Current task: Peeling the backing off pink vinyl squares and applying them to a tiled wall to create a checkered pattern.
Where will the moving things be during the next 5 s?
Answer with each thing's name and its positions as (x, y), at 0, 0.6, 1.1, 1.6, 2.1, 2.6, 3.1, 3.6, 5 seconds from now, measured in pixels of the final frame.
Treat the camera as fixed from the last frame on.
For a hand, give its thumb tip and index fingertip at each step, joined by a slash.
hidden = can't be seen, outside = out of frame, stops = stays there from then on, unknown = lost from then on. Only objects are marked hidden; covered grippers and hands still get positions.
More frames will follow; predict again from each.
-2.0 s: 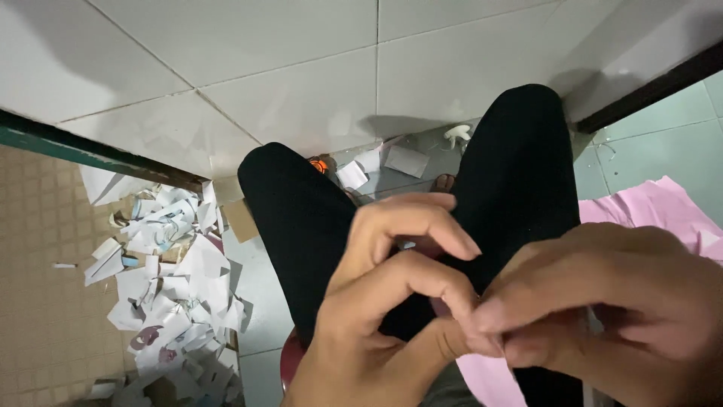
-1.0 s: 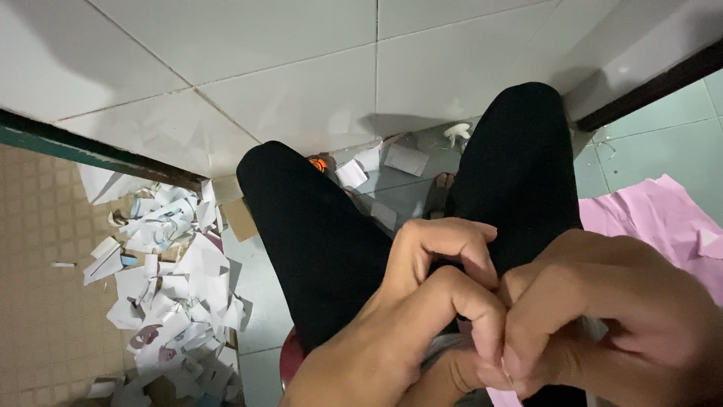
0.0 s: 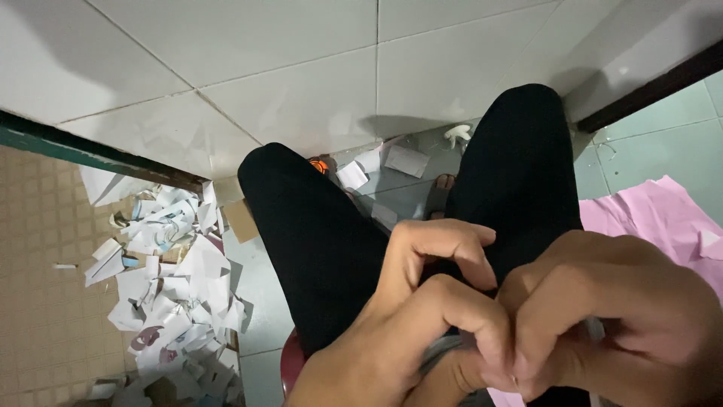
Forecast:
left hand: (499, 347)/(501, 357) (506, 334)/(500, 373) (514, 356)/(496, 368) (511, 342)/(499, 363) (510, 335)/(503, 364) (507, 340)/(493, 372) (509, 347)/(495, 364) (481, 316)/(501, 379) (459, 323)/(504, 377)
right hand: (509, 363)/(507, 361) (503, 368)/(508, 367) (504, 373)/(508, 372) (509, 363)/(511, 368) (508, 370)/(509, 369) (495, 372)/(505, 380) (483, 365)/(508, 382) (501, 371)/(508, 377) (498, 373)/(511, 381)

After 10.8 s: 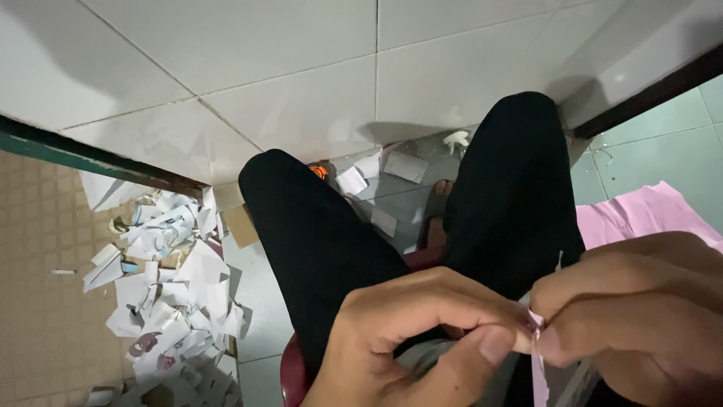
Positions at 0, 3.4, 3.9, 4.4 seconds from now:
pink vinyl square: (539, 371) (524, 361) (526, 362) (534, 364)
left hand: (512, 330)/(535, 331) (510, 348)/(530, 333) (511, 343)/(529, 336) (511, 335)/(534, 341)

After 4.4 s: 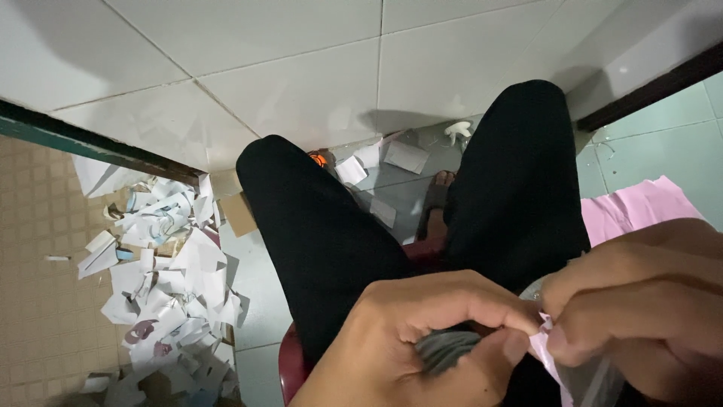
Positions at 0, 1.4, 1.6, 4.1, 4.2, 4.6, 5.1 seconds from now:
pink vinyl square: (546, 360) (547, 393) (541, 389) (473, 347) (482, 360) (479, 361) outside
white backing paper: hidden hidden hidden (484, 325) (491, 334) (491, 339) (512, 381)
white slotted plastic scraper: (592, 384) (596, 386) (596, 388) hidden hidden hidden outside
left hand: (524, 330)/(549, 337) (504, 375)/(553, 366) (509, 340)/(537, 348) (390, 282)/(414, 308) (410, 302)/(428, 306) (420, 293)/(411, 327) (421, 339)/(445, 352)
right hand: (571, 318)/(553, 344) (554, 312)/(556, 341) (550, 306)/(555, 339) unknown

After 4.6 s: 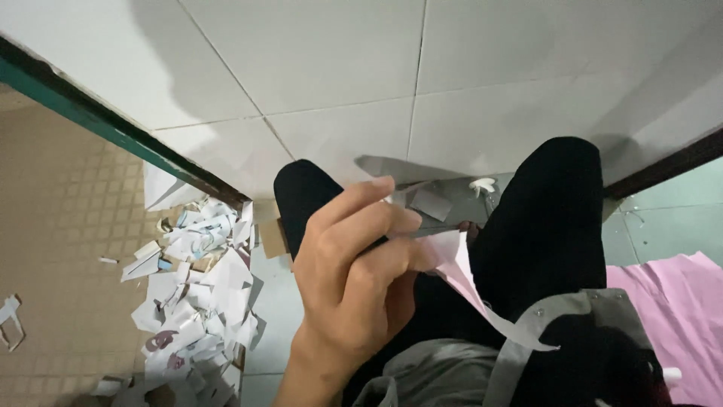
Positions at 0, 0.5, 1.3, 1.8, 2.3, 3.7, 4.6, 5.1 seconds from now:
pink vinyl square: (455, 271) (461, 293) (425, 296) (373, 272) (274, 310) (227, 267) (463, 198) (453, 217)
white backing paper: (464, 256) (472, 267) (443, 274) (435, 294) (403, 358) (456, 189) hidden hidden
white slotted plastic scraper: hidden (600, 365) (535, 369) (536, 374) hidden (523, 257) (529, 340) (531, 340)
left hand: (418, 223)/(411, 244) (414, 234)/(430, 252) (353, 223)/(367, 232) (291, 226)/(293, 236) (236, 229)/(206, 255) (198, 222)/(167, 231) (396, 205)/(329, 144) (412, 210)/(414, 194)

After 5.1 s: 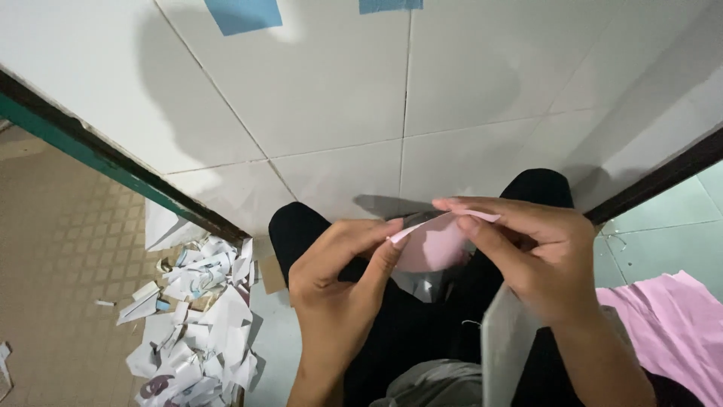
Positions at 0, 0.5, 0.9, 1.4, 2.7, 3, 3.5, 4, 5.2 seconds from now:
pink vinyl square: (434, 242) (458, 207) (496, 186) (544, 149) outside outside outside outside outside
white slotted plastic scraper: (506, 345) (545, 300) (579, 282) (617, 260) outside outside outside outside outside
left hand: (400, 237)/(401, 224) (418, 204)/(418, 195) (453, 188)/(449, 174) (397, 211)/(392, 200) unknown
right hand: (465, 216)/(451, 203) (501, 194)/(503, 154) (550, 161)/(551, 156) (616, 121)/(615, 114) outside outside outside outside outside

